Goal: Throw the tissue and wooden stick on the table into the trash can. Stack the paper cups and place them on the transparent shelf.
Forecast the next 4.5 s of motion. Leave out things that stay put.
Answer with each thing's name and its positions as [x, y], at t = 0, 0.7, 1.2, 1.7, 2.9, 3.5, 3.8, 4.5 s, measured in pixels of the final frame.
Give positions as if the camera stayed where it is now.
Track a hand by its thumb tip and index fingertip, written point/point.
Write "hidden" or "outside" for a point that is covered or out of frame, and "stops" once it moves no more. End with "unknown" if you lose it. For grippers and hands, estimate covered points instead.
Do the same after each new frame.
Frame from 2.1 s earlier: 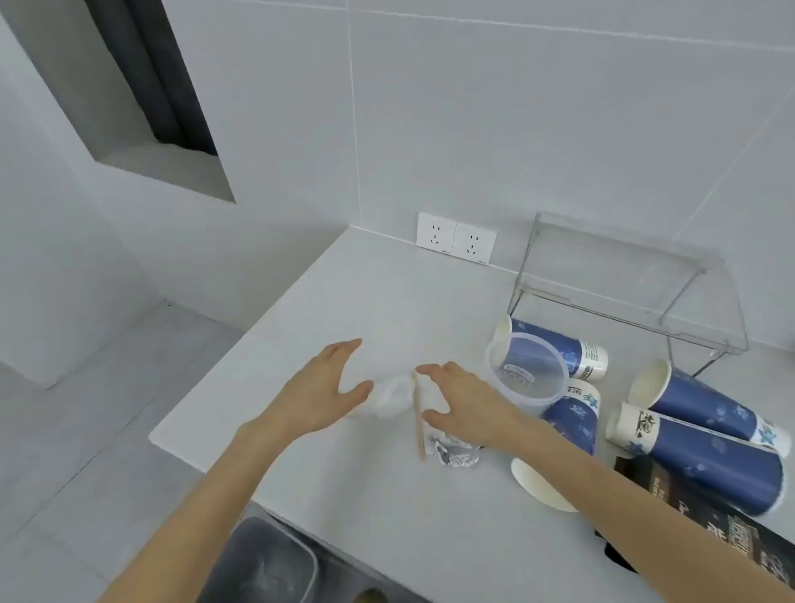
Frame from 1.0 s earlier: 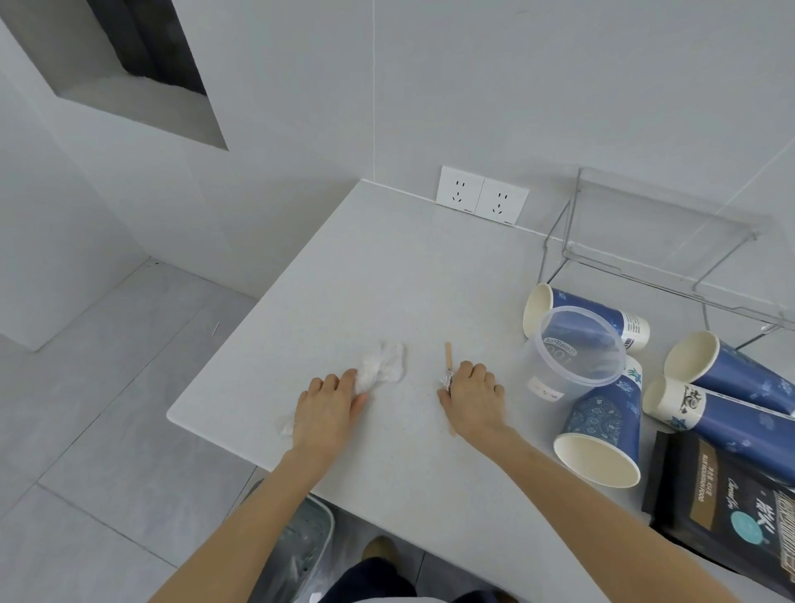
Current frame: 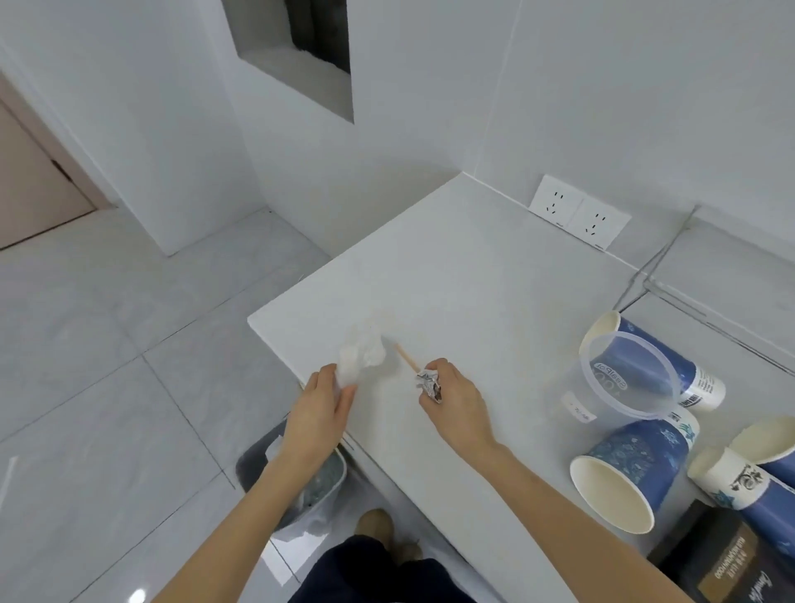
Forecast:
white tissue: [354, 361] [196, 488] [170, 477] [245, 480] [305, 478] stops
wooden stick: [410, 362] [259, 431] [220, 436] [272, 449] hidden hidden hidden hidden
crumpled printed wrapper: [430, 384] [277, 447] [223, 443] [275, 451] hidden hidden hidden hidden
left hand: [349, 382]/[333, 362] [193, 502]/[188, 499] [155, 475]/[159, 483] [233, 468]/[238, 476] [266, 477]/[254, 466] [196, 458]/[178, 434] [174, 424]/[158, 389] [320, 346]/[312, 292]
right hand: [424, 390]/[423, 375] [278, 452]/[276, 435] [230, 452]/[233, 439] [276, 461]/[281, 454] [278, 480]/[286, 453] [219, 472]/[227, 425] [201, 449]/[215, 395] [348, 367]/[373, 309]

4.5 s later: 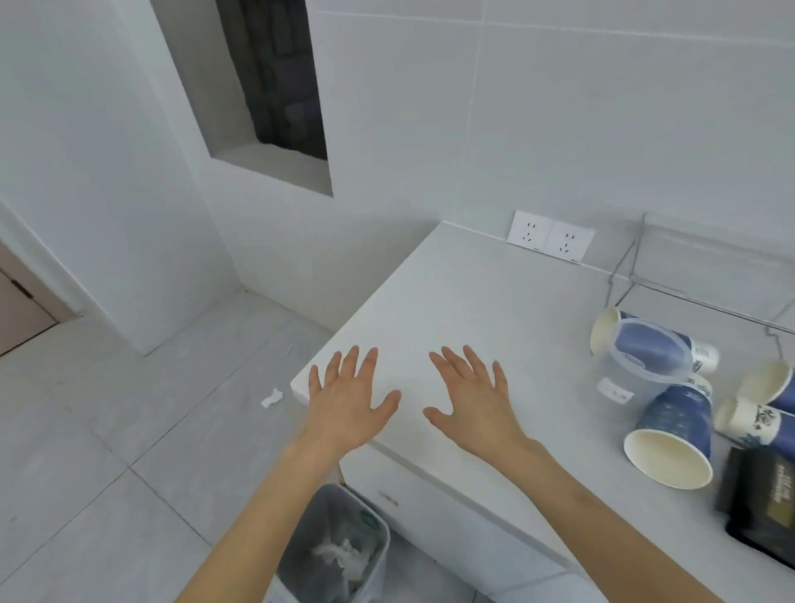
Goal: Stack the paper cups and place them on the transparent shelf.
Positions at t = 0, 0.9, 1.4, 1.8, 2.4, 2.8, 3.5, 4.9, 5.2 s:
blue paper cup: [674, 434] [674, 434] [674, 434] [669, 418] [733, 413] [724, 394] [714, 402] [730, 407] [755, 397]
blue paper cup: [760, 425] [760, 425] [748, 439] [751, 447] outside outside [777, 324] [737, 370] [760, 352]
left hand: [396, 381]/[372, 337] [723, 372]/[699, 323] [757, 447]/[744, 401] [683, 445]/[717, 412] [757, 368]/[751, 366] [746, 344]/[755, 340] [739, 345]/[737, 333] [777, 386]/[767, 325] outside/[786, 311]
right hand: [423, 396]/[431, 340] [738, 379]/[747, 329] [789, 441]/[789, 395] [791, 449]/[791, 400] outside outside outside/[771, 309] [793, 360]/[794, 324] outside

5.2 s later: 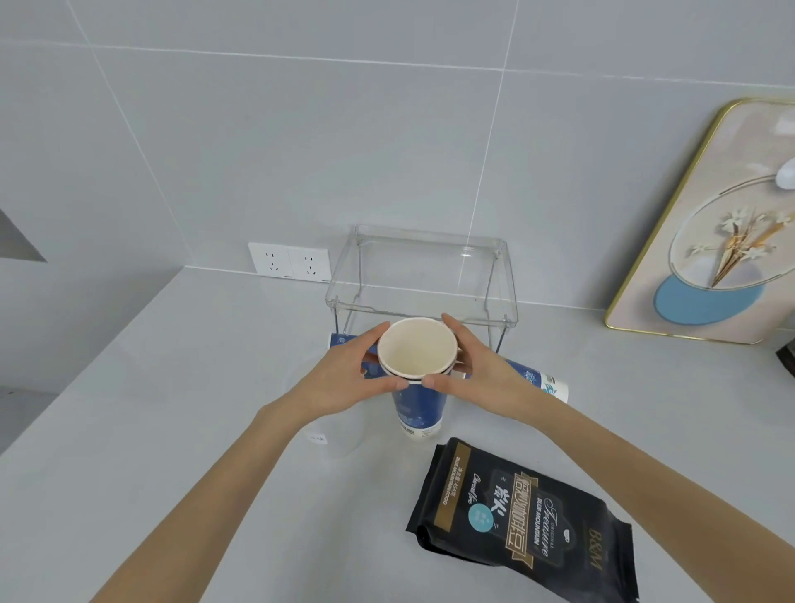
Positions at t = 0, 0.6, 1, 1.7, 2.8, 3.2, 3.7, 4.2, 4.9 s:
blue paper cup: [419, 404] [378, 240] [366, 206] stops
blue paper cup: [417, 357] [384, 190] [369, 170] stops
blue paper cup: [352, 348] [352, 348] [352, 348] [352, 348] [374, 350] [377, 351] [385, 359] [412, 373] [430, 380]
blue paper cup: [535, 380] [535, 380] [535, 380] [535, 380] [511, 375] [514, 377] [480, 368] [481, 362] [483, 269]
left hand: [409, 378]/[404, 322] [367, 202]/[359, 162] [357, 179]/[351, 149] [344, 199]/[332, 174] [339, 338]/[325, 347] [343, 346]/[333, 355] [353, 349]/[343, 350] [400, 347]/[399, 350] [435, 388]/[428, 320]
right hand: [420, 377]/[441, 311] [384, 203]/[409, 157] [371, 184]/[397, 150] [370, 194]/[405, 165] [464, 384]/[443, 362] [470, 382]/[457, 375] [491, 415]/[476, 395] [487, 345]/[475, 338] [520, 247]/[507, 242]

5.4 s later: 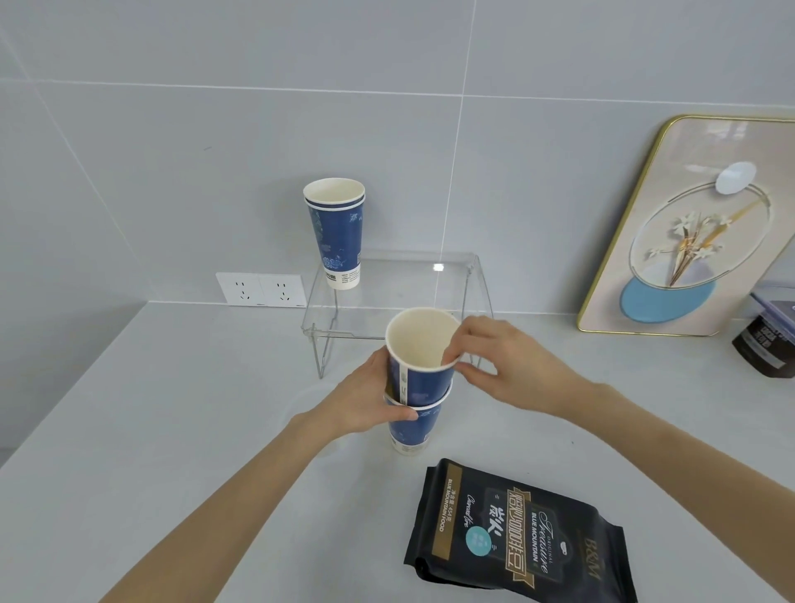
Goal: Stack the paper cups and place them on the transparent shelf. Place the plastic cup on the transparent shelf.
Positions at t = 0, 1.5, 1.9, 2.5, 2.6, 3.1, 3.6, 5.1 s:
blue paper cup: [416, 423] [358, 292] [333, 273] stops
blue paper cup: [421, 361] [353, 235] [326, 220] stops
clear plastic cup: [321, 435] [321, 435] [321, 435] [321, 435] [321, 435] [321, 435] [321, 435] [414, 284]
left hand: [420, 411]/[407, 346] [324, 256]/[331, 241] [301, 241]/[304, 228] [301, 242]/[306, 228] [301, 243]/[306, 227] [288, 260]/[288, 226] [312, 408]/[294, 348] [422, 299]/[390, 253]
right hand: [457, 363]/[446, 363] [381, 251]/[370, 240] [352, 237]/[342, 227] [349, 240]/[339, 230] [348, 242]/[336, 232] [349, 255]/[331, 228] [356, 402]/[335, 373] [451, 245]/[431, 238]

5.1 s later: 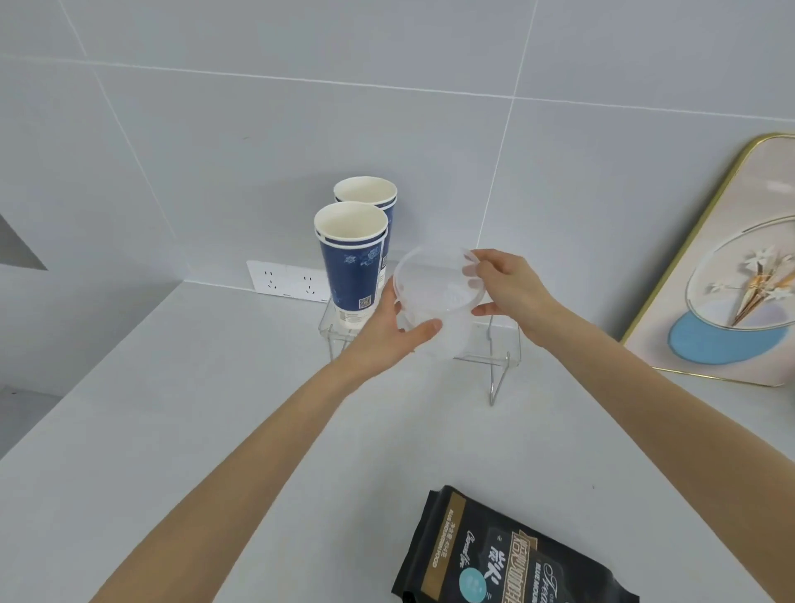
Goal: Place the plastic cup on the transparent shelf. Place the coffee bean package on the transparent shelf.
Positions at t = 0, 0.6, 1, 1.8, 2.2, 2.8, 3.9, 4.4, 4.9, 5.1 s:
clear plastic cup: [436, 301] [428, 261] [420, 248] stops
black coffee bean package: [509, 559] [509, 559] [509, 559] [509, 559] [513, 590] [501, 573] [457, 418] [447, 419] [464, 375] [480, 334]
left hand: [442, 319]/[414, 265] [441, 276]/[400, 244] [434, 265]/[397, 241] [473, 424]/[466, 386] [506, 558]/[488, 491] [512, 523]/[501, 496] [434, 430]/[444, 427] [426, 423]/[431, 418] [443, 368]/[449, 374] [462, 321]/[461, 336]
right hand: [480, 263]/[459, 253] [467, 224]/[456, 222] [461, 215]/[450, 221] [505, 399]/[496, 371] [531, 545]/[524, 513] [516, 501]/[518, 502] [510, 410]/[516, 419] [495, 448]/[489, 432] [521, 392]/[509, 383] [543, 345]/[529, 335]

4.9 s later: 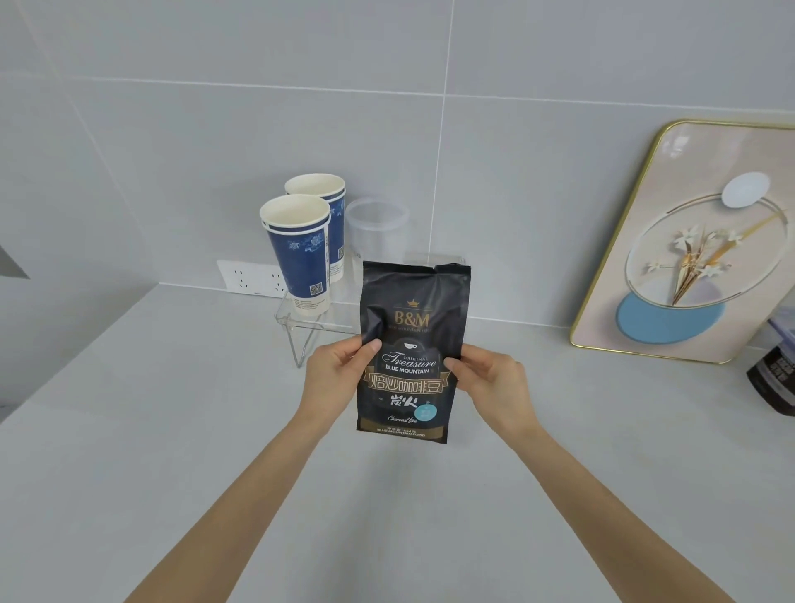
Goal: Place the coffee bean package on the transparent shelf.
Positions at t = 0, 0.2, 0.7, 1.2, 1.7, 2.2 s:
black coffee bean package: [410, 353] [421, 307] [438, 193] [440, 214] stops
left hand: [375, 339]/[383, 345] [386, 292]/[386, 306] [398, 187]/[401, 203] [408, 216]/[409, 225] [420, 235]/[409, 215] [421, 236]/[405, 209]
right hand: [449, 359]/[439, 352] [463, 313]/[453, 306] [472, 209]/[461, 212] [470, 230]/[462, 232] [471, 226]/[462, 230] [465, 220]/[465, 216]

